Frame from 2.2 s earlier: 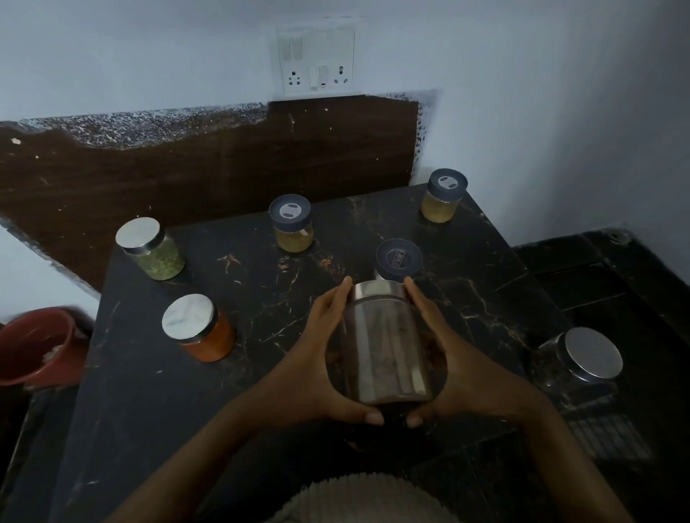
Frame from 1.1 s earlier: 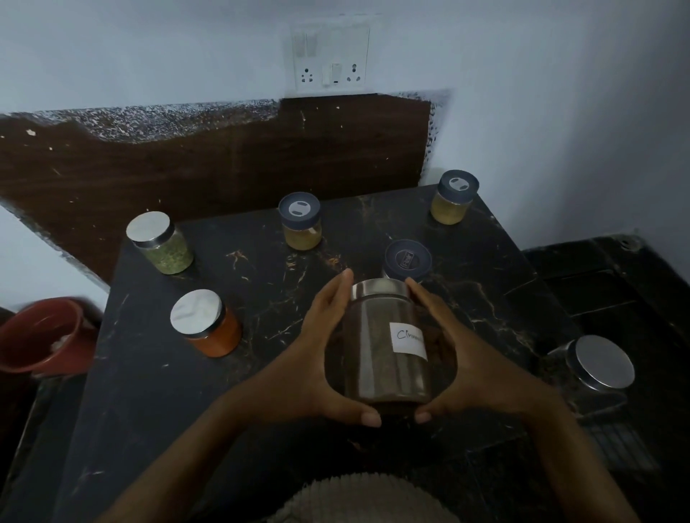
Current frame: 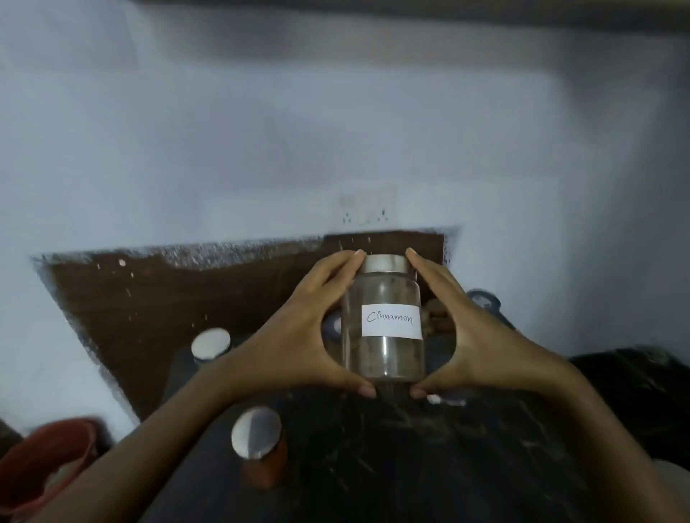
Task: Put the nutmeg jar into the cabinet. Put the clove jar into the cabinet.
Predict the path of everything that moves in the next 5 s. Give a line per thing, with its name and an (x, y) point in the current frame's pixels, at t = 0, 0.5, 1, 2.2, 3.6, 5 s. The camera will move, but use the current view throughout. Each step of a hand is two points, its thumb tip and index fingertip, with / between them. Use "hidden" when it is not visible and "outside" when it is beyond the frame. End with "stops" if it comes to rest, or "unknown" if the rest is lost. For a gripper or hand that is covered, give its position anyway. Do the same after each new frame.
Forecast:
steel-lidded glass jar labeled Cinnamon: (384, 319) outside outside outside hidden hidden
steel-lidded glass jar of cloves: hidden hidden hidden hidden (661, 484) (485, 434)
left hand: (378, 393)/(365, 246) (328, 80)/outside outside (321, 24)/outside (629, 490)/(664, 461) (489, 508)/(464, 370)
right hand: (404, 396)/(414, 252) (356, 85)/outside outside outside (658, 499)/(681, 455) (527, 491)/(500, 363)

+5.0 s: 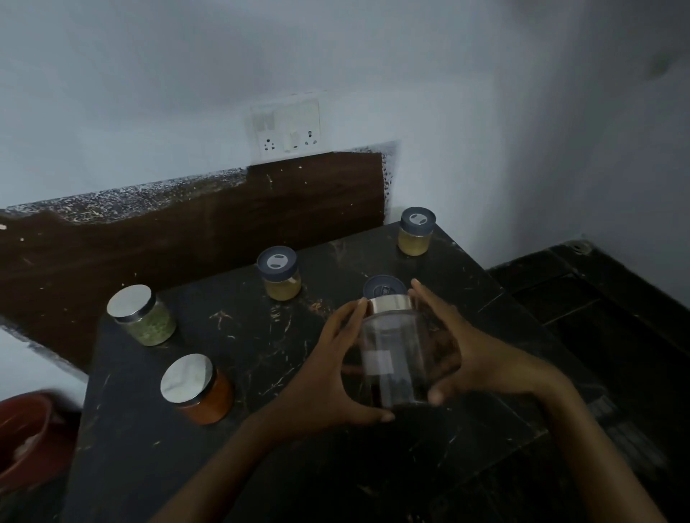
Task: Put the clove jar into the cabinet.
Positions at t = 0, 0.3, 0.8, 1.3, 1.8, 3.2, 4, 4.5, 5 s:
steel-lidded glass jar of cloves: (394, 352) (387, 353) (380, 348) (370, 339) (367, 335) (340, 224) outside outside outside
left hand: (392, 416)/(370, 295) (400, 418)/(370, 293) (378, 408)/(362, 288) (371, 406)/(356, 278) (372, 403)/(354, 273) (349, 298)/(318, 155) outside outside outside
right hand: (425, 396)/(408, 282) (400, 415)/(395, 289) (400, 417)/(399, 285) (394, 404)/(386, 272) (391, 401)/(382, 267) (371, 293)/(351, 143) unknown

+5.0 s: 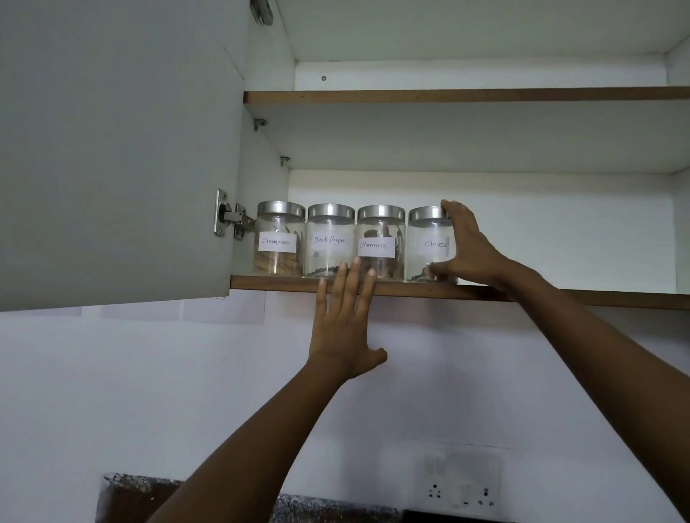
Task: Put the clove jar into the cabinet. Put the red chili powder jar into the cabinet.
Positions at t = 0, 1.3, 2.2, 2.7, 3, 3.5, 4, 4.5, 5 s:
left hand: (384, 355)/(365, 271) outside outside unknown
right hand: (426, 271)/(441, 202) outside outside outside outside unknown

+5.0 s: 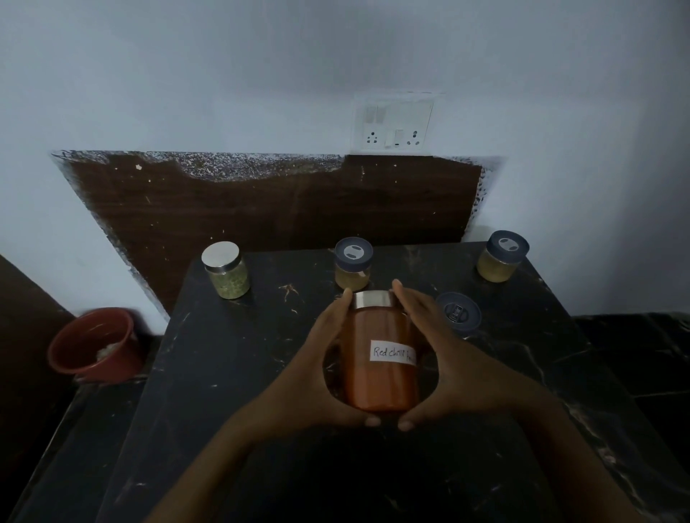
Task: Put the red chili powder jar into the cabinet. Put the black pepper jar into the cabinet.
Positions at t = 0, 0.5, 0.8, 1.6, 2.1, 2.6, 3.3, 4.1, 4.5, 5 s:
steel-lidded jar of red chili powder: (379, 352) (392, 317) (399, 215) outside outside outside outside stops
gray-lidded jar of black pepper: (458, 315) (458, 315) (458, 315) hidden hidden hidden hidden (465, 315) (478, 334) (438, 341)
left hand: (378, 417)/(349, 285) (380, 377)/(357, 255) (393, 276)/(378, 123) outside outside outside (506, 154)/(510, 74) (444, 354)/(450, 303) (454, 379)/(449, 292) (436, 389)/(406, 290)
right hand: (394, 420)/(400, 279) (405, 382)/(404, 246) (410, 278)/(432, 123) unknown

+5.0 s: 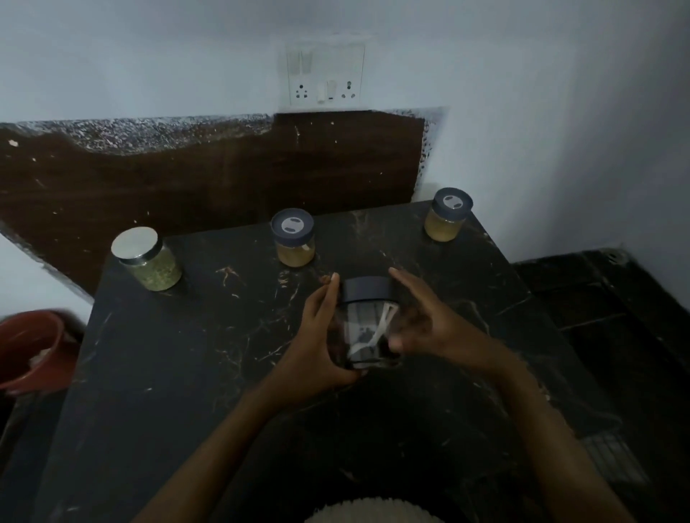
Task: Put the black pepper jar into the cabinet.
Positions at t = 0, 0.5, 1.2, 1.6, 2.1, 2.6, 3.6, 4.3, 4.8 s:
gray-lidded jar of black pepper: (370, 322) (384, 320) (439, 285) (445, 275) (446, 266) (537, 26) outside outside outside
left hand: (373, 371)/(336, 269) (394, 375)/(359, 263) (440, 343)/(393, 239) (442, 329)/(409, 227) (447, 320)/(411, 214) (495, 138)/outside outside outside outside
right hand: (384, 343)/(387, 267) (394, 372)/(391, 267) (455, 350)/(446, 230) (452, 337)/(447, 219) (459, 325)/(451, 208) (504, 145)/outside unknown

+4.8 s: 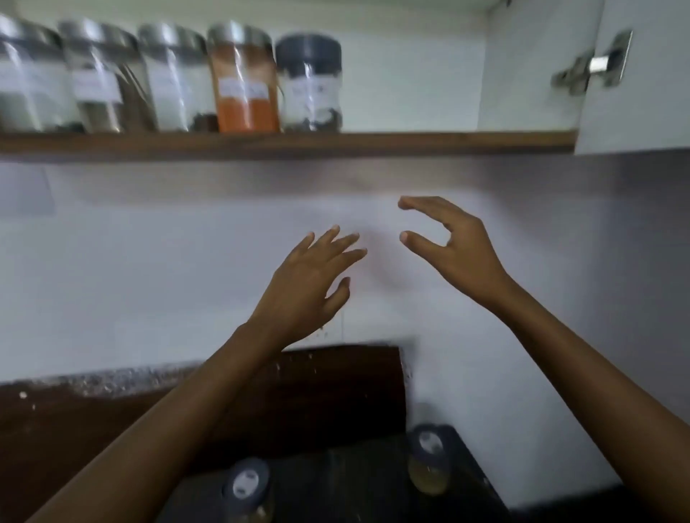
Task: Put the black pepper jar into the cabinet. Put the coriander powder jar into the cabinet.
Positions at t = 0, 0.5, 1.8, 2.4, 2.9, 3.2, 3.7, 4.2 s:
gray-lidded jar of coriander powder: (429, 459) (439, 461) outside outside outside outside outside outside
left hand: (349, 276)/(363, 250) (422, 478)/(427, 446) outside/(369, 518) outside outside outside outside outside
right hand: (401, 233)/(398, 202) (455, 468)/(454, 441) outside/(396, 503) outside outside outside outside outside

